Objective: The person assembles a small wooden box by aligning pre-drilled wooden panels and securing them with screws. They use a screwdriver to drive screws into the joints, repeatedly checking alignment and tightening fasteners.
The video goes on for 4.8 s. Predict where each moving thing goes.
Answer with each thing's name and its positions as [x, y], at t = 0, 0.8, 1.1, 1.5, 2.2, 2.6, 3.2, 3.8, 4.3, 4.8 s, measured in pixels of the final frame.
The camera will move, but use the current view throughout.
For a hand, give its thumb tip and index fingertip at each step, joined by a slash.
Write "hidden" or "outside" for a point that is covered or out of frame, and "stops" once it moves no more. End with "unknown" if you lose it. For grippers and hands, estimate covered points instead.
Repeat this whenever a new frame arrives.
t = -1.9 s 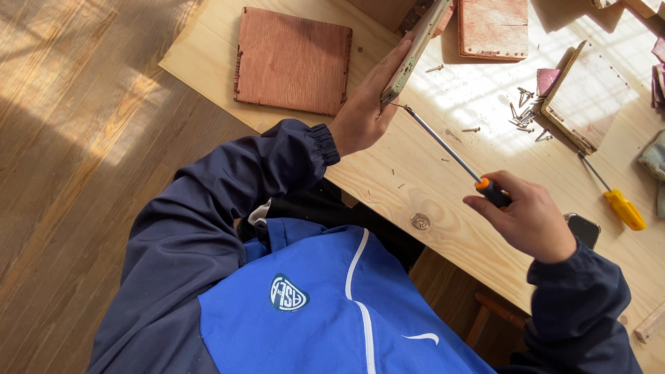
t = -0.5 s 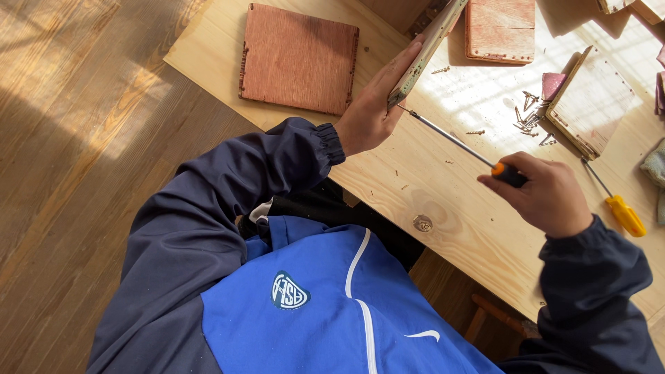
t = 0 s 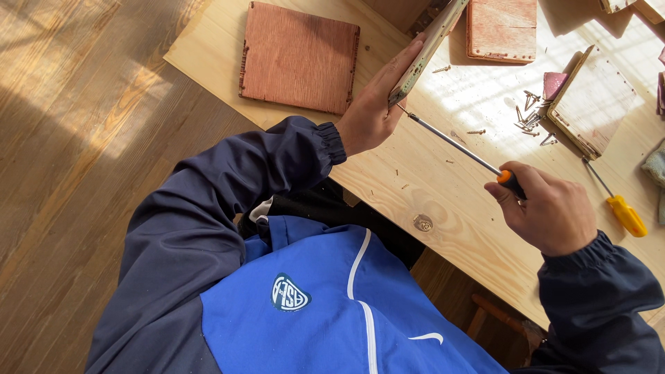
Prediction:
screwdriver with black and orange handle: [492, 169] [495, 161] [501, 156] [495, 163] [502, 157] [486, 166] [498, 157] [487, 166] [488, 162] [501, 158]
right hand: [490, 182]/[508, 167] [486, 180]/[515, 180] [497, 167]/[524, 153] [506, 173]/[511, 175] [509, 164]/[526, 147] [496, 179]/[485, 178] [507, 161]/[521, 145] [491, 201]/[509, 186] [503, 177]/[504, 175] [499, 170]/[529, 169]

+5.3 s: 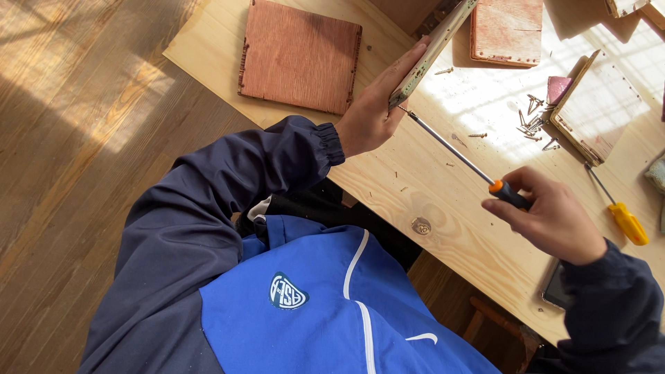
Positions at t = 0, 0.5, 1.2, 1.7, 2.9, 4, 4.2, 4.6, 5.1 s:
screwdriver with black and orange handle: [483, 177] [490, 169] [487, 168] [496, 165] [481, 166] stops
reddish square wooden panel: [300, 57] [300, 57] [300, 57] [300, 57] [310, 61] [340, 75] [341, 76] [341, 75] [332, 63]
left hand: [398, 97]/[420, 45] [397, 99]/[420, 45] [405, 99]/[419, 48] [407, 96]/[418, 48] [307, 89]/[311, 6] [339, 64]/[345, 51] [340, 65]/[346, 50] [338, 65]/[347, 51] [361, 74]/[358, 59]
right hand: [492, 196]/[495, 205] [501, 182]/[513, 177] [506, 176]/[508, 180] [501, 178]/[526, 167] [485, 186]/[497, 174] stops

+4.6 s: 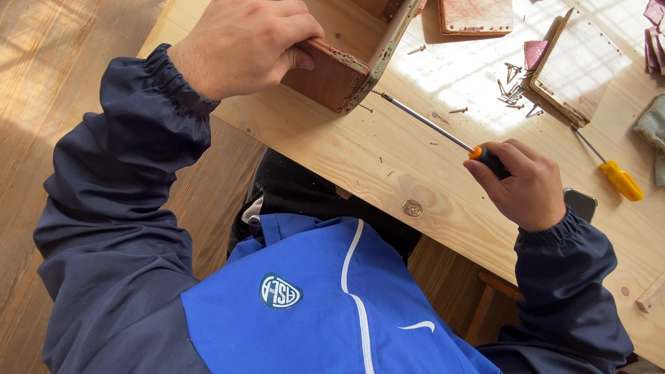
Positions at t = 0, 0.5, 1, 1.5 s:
reddish square wooden panel: [310, 68] [299, 56] stops
left hand: [305, 57]/[312, 42] [330, 64]/[325, 49] [320, 55]/[328, 53] [320, 53]/[329, 53]

